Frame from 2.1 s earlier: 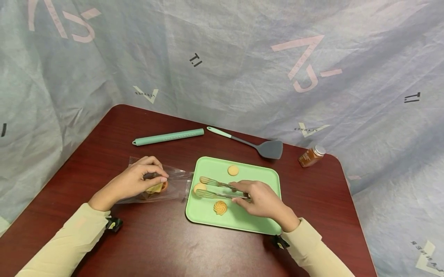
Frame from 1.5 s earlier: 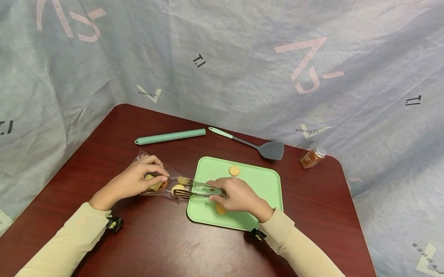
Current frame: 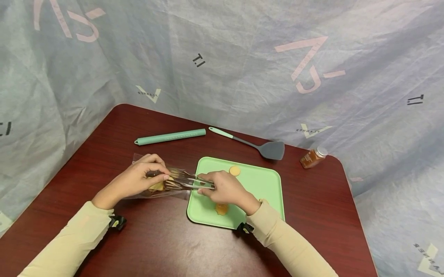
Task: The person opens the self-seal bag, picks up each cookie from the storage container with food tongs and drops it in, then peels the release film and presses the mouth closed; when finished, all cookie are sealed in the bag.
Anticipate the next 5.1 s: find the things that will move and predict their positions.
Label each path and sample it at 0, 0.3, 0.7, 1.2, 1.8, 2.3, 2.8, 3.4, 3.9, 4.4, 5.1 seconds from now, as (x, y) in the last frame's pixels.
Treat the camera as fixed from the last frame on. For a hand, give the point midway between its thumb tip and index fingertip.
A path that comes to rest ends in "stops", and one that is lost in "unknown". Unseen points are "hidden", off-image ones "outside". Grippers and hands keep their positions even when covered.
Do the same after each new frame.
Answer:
metal food tongs: (191, 182) (195, 183) (225, 190) (253, 185) (258, 181) (256, 179) (256, 182) (253, 180) (250, 181) (232, 188) (202, 190)
smooth round pale cookie: (234, 171) (234, 171) (234, 171) (234, 171) (234, 171) (235, 171) (233, 173) (233, 172) (228, 175) (209, 185) (180, 191)
right hand: (200, 184) (205, 186) (230, 193) (259, 189) (264, 183) (261, 182) (262, 185) (259, 183) (257, 185) (240, 191) (212, 193)

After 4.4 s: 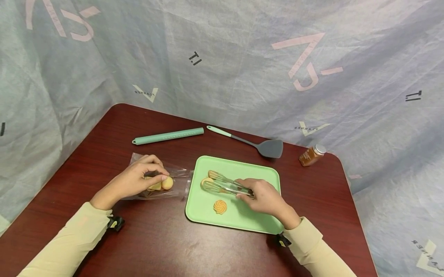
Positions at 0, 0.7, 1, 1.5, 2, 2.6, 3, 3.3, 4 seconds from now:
metal food tongs: (230, 187) (200, 189) (193, 187) (190, 186) (206, 185) (269, 197) (287, 208) (287, 209) (276, 198)
smooth round pale cookie: (207, 184) (177, 190) (168, 188) stops
golden swirl cookie: (262, 203) (262, 203) (262, 203) (262, 203) (262, 203) (262, 203) (262, 203) (262, 201) (253, 192)
right hand: (238, 189) (210, 192) (203, 190) (199, 188) (214, 187) (274, 199) (292, 211) (294, 211) (283, 202)

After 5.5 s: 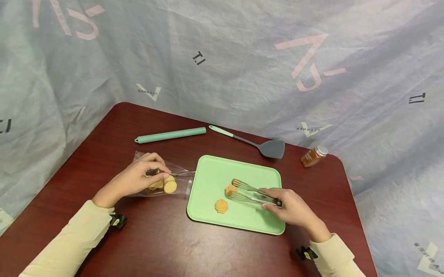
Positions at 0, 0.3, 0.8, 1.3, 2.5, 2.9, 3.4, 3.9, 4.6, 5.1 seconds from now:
metal food tongs: (255, 195) (233, 190) (213, 185) (203, 184) (192, 183) (207, 185) (244, 199) (246, 209) (250, 205) (250, 204)
golden swirl cookie: (231, 190) (210, 189) (189, 184) (179, 183) (168, 183) stops
right hand: (262, 198) (242, 193) (221, 188) (211, 187) (200, 186) (214, 188) (250, 202) (254, 210) (257, 207) (257, 206)

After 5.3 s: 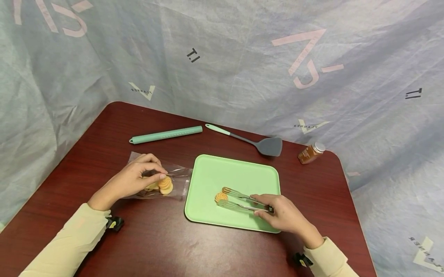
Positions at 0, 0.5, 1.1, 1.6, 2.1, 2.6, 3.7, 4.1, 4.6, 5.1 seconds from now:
metal food tongs: (247, 203) (243, 199) (241, 199) (238, 197) (222, 189) (203, 189) (195, 184) (192, 183) (194, 183) (222, 188)
golden swirl cookie: (221, 199) (217, 196) (217, 196) (214, 194) (200, 184) (184, 183) (173, 182) stops
right hand: (254, 205) (251, 202) (249, 202) (246, 201) (230, 192) (212, 193) (205, 187) (201, 186) (204, 186) (230, 191)

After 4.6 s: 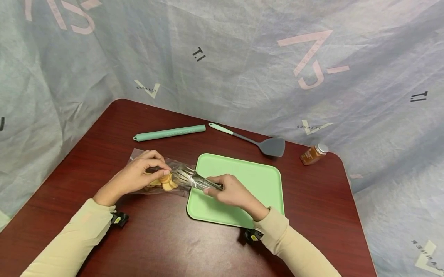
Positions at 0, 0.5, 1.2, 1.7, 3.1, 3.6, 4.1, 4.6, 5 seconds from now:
metal food tongs: (198, 181) (225, 186) (307, 201) (304, 205) (300, 203) stops
left hand: (170, 172) (170, 173) (170, 173) (170, 173) (178, 158) (192, 159) (190, 164) stops
right hand: (207, 185) (233, 190) (309, 194) (307, 199) (261, 171) (202, 168) (195, 168) (193, 166) (192, 164)

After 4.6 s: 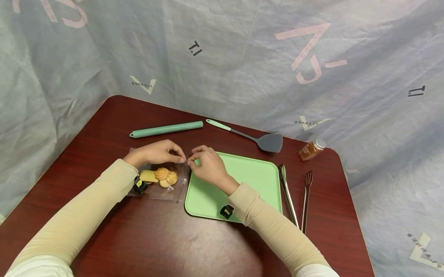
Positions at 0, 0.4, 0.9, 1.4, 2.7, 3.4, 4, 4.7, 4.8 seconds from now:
thin clear release film strip: hidden hidden (186, 180) (187, 179) (186, 174) (189, 183) (185, 202) (183, 214) (185, 227)
left hand: (187, 161) (187, 161) (187, 161) (186, 161) (184, 161) (179, 156) (178, 153) stops
right hand: (191, 163) (189, 161) (191, 164) (196, 165) (191, 163) (201, 183) (201, 221) (197, 256) (194, 262)

